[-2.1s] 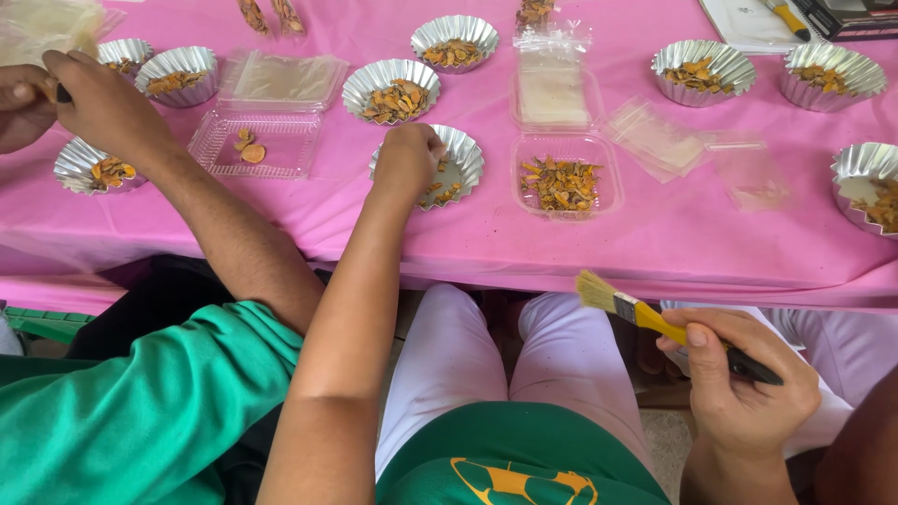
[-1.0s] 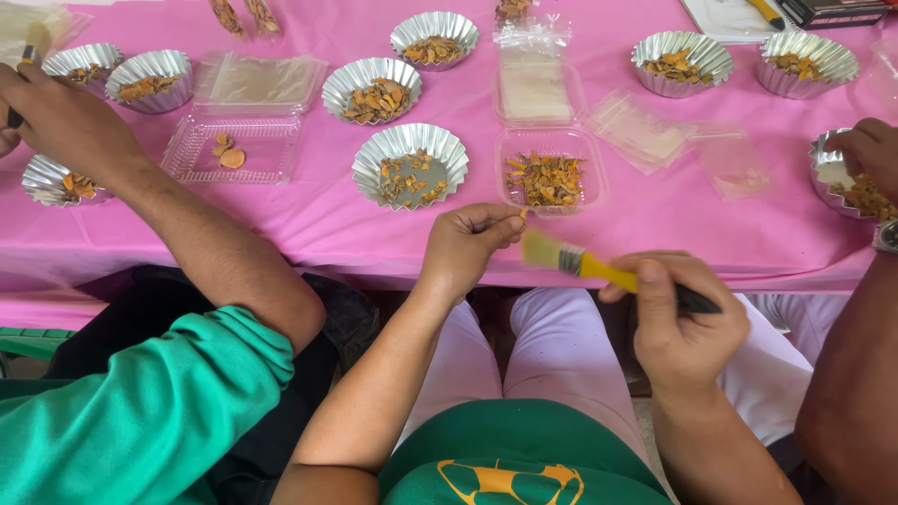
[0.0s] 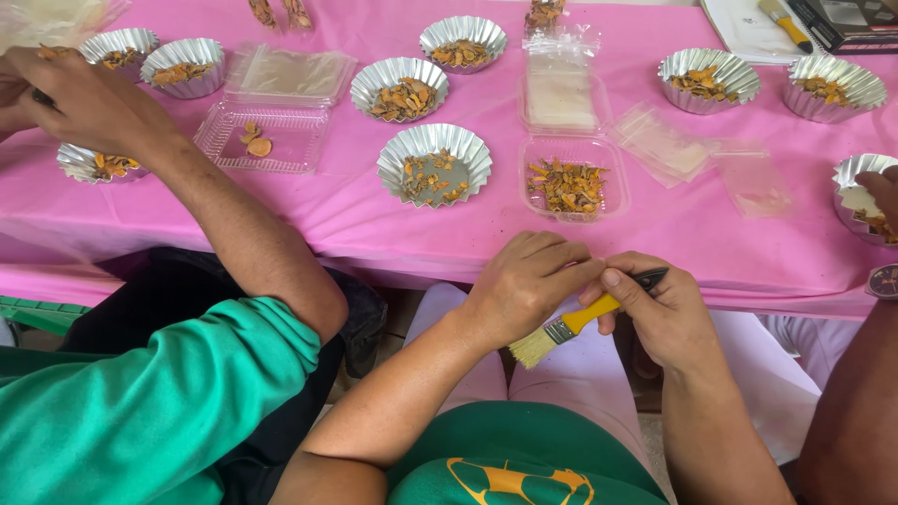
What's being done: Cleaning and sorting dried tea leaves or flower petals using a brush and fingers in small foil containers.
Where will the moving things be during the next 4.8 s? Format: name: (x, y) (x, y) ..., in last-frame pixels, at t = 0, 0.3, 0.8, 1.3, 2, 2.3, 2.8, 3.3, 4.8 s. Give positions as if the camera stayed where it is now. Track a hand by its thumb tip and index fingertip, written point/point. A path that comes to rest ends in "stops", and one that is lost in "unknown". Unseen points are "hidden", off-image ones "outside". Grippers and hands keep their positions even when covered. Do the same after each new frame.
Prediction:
yellow brush with black handle tip: (589, 314) (603, 310) (684, 275) (640, 306) (694, 290) (712, 297) (698, 303) (696, 304) (633, 285)
small dried orange piece: (587, 252) (605, 266) (567, 242) (543, 248) hidden hidden hidden hidden hidden
left hand: (590, 270)/(599, 269) (593, 268)/(594, 248) (557, 245)/(560, 243) (543, 248)/(551, 242) (565, 189)/(561, 197) (557, 163)/(540, 182) (420, 193)/(424, 178) (426, 177)/(435, 180) (537, 220)/(535, 175)
right hand: (607, 269)/(587, 278) (615, 269)/(598, 274) (717, 285)/(696, 268) (653, 350)/(651, 318) (708, 308)/(704, 289) (725, 310)/(725, 295) (709, 313)/(705, 296) (709, 309)/(703, 296) (648, 279)/(633, 278)

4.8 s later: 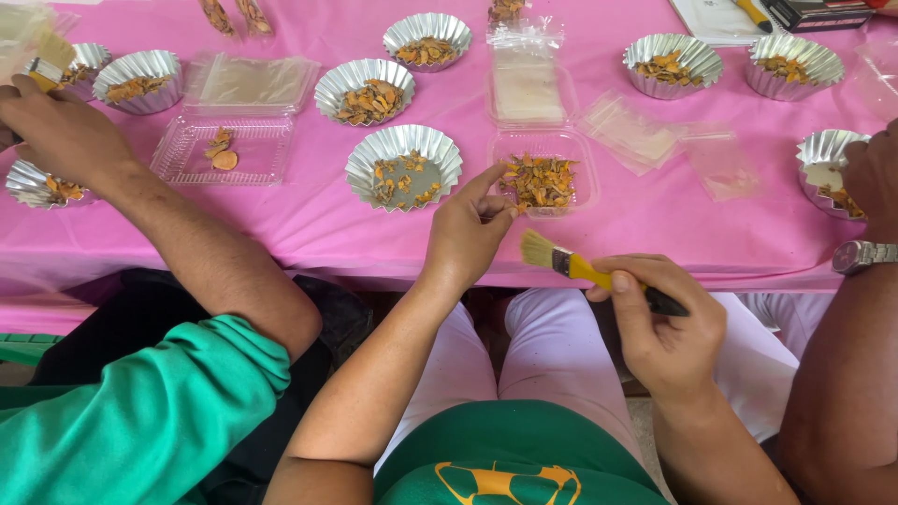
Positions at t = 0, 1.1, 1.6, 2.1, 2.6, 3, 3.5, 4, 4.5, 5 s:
yellow brush with black handle tip: (600, 276) (579, 283) (596, 281) (668, 275) (698, 279) (713, 289) (696, 293) (684, 291) (685, 289) (629, 284)
small dried orange piece: (521, 209) (576, 248) (568, 251) (544, 238) hidden hidden hidden hidden hidden hidden
left hand: (509, 216)/(503, 170) (568, 250)/(573, 235) (559, 258)/(561, 246) (536, 243)/(537, 245) (536, 206)/(514, 223) (462, 156)/(483, 156) (378, 171)/(389, 174) (388, 186)/(393, 176) (388, 160)/(400, 168) (464, 195)/(464, 174)
right hand: (614, 270)/(600, 269) (584, 248)/(578, 243) (599, 265)/(600, 247) (679, 293)/(681, 269) (720, 282)/(721, 271) (738, 294)/(741, 279) (719, 292)/(716, 281) (705, 288)/(700, 277) (705, 290)/(702, 278) (653, 299)/(646, 279)

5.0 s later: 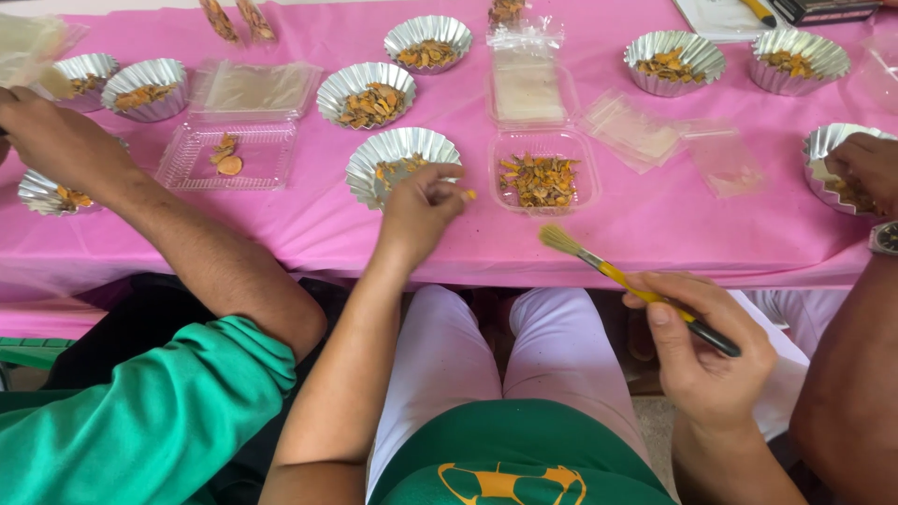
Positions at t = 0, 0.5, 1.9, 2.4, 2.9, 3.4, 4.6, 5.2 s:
yellow brush with black handle tip: (631, 285) (623, 272) (575, 301) (578, 310) (599, 297) (663, 307) (654, 326) (655, 318)
small dried orange piece: (469, 195) (517, 232) hidden (575, 272) (555, 264) (546, 255) hidden hidden
left hand: (466, 196)/(467, 176) (513, 236)/(513, 198) (559, 264)/(584, 240) (574, 276)/(578, 254) (552, 265)/(553, 257) (540, 258)/(544, 255) (384, 172)/(399, 172) (424, 149)/(423, 161)
right hand: (656, 300)/(649, 279) (644, 291)/(636, 273) (585, 260)/(569, 265) (573, 277)/(576, 270) (599, 281)/(606, 255) (685, 322)/(682, 295) (673, 312)/(668, 309) (672, 302)/(669, 299)

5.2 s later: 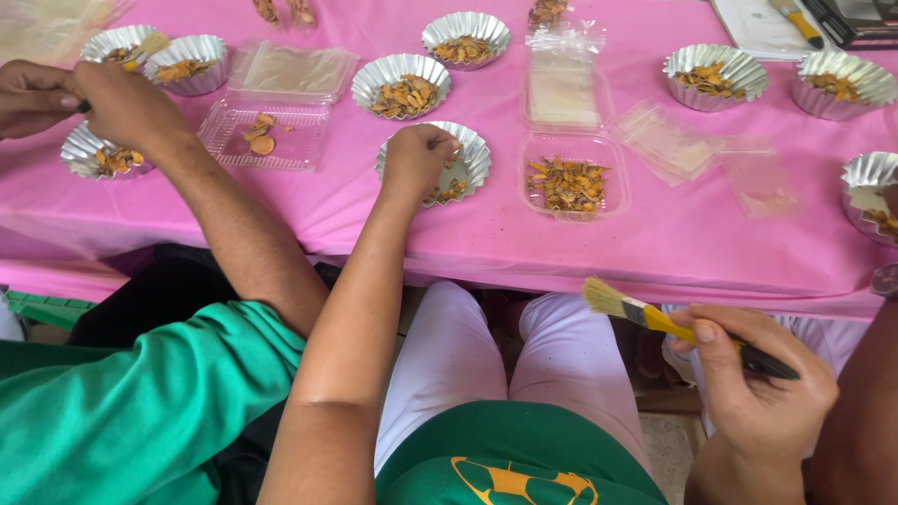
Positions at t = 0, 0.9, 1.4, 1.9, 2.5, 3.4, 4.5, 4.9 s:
yellow brush with black handle tip: (681, 328) (611, 271) (632, 299) (644, 322) (625, 328) (672, 378) (701, 340) (700, 341)
small dried orange piece: hidden (512, 206) (523, 228) (553, 259) (574, 286) (554, 262) hidden hidden
left hand: (454, 143)/(453, 155) (516, 205)/(523, 210) (520, 224)/(528, 234) (546, 254)/(554, 251) (574, 289)/(586, 258) (546, 266)/(552, 265) (524, 171)/(530, 182) (408, 167)/(428, 173)
right hand: (700, 314)/(697, 311) (623, 282)/(623, 275) (660, 317)/(648, 307) (641, 284)/(623, 284) (571, 293)/(577, 274) (712, 381)/(654, 330) (748, 367)/(724, 332) (745, 358)/(721, 331)

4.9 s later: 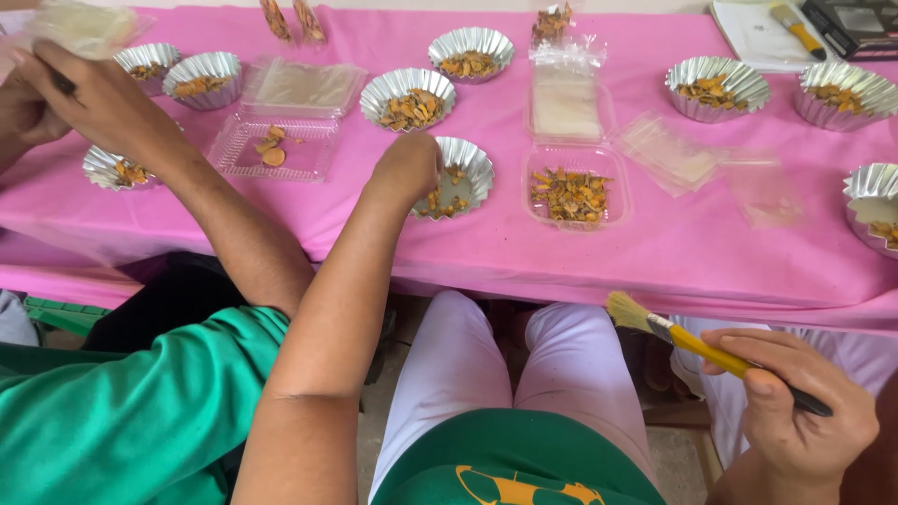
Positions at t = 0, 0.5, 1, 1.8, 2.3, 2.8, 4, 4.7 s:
yellow brush with black handle tip: (707, 351) (703, 351) (631, 283) (625, 291) (614, 300) (593, 319) (676, 345) (693, 341)
small dried orange piece: hidden hidden (498, 210) (533, 228) (544, 233) hidden (574, 277) (573, 279)
left hand: (417, 178)/(437, 184) (430, 176)/(450, 174) (494, 210)/(502, 184) (528, 230)/(519, 177) (541, 234)/(527, 181) (598, 275)/(610, 249) (572, 277)/(575, 282) (562, 280)/(563, 291)
right hand: (752, 369)/(729, 341) (746, 360)/(722, 337) (672, 320)/(658, 291) (662, 307)/(638, 305) (643, 307)/(626, 311) (609, 278)/(594, 280) (714, 402)/(712, 358) (701, 361)/(700, 336)

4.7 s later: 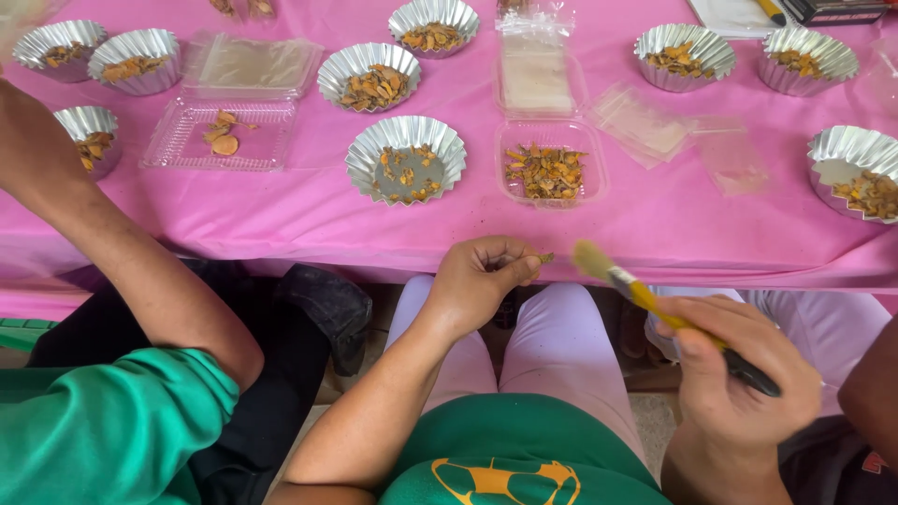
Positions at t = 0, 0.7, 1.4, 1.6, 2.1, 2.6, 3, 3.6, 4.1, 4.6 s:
yellow brush with black handle tip: (668, 314) (712, 321) (690, 316) (696, 314) (633, 266) (641, 266) (594, 288) (584, 294) (636, 298) (671, 337)
small dried orange piece: hidden hidden hidden hidden (473, 182) (519, 214) (543, 240) (576, 278) (554, 266) (539, 254)
left hand: (536, 260)/(537, 271) (543, 169)/(534, 173) (406, 187)/(418, 187) (387, 172)/(404, 175) (469, 181)/(472, 182) (511, 219)/(518, 218) (537, 240)/(538, 230) (568, 279)/(568, 262) (548, 267)/(555, 263) (532, 255)/(537, 256)
right hand: (677, 335)/(674, 309) (764, 318)/(743, 301) (732, 309)/(713, 300) (739, 308)/(725, 300) (663, 289)/(656, 259) (669, 292)/(663, 264) (603, 273)/(603, 263) (584, 286)/(583, 268) (661, 292)/(652, 278) (726, 374)/(712, 338)

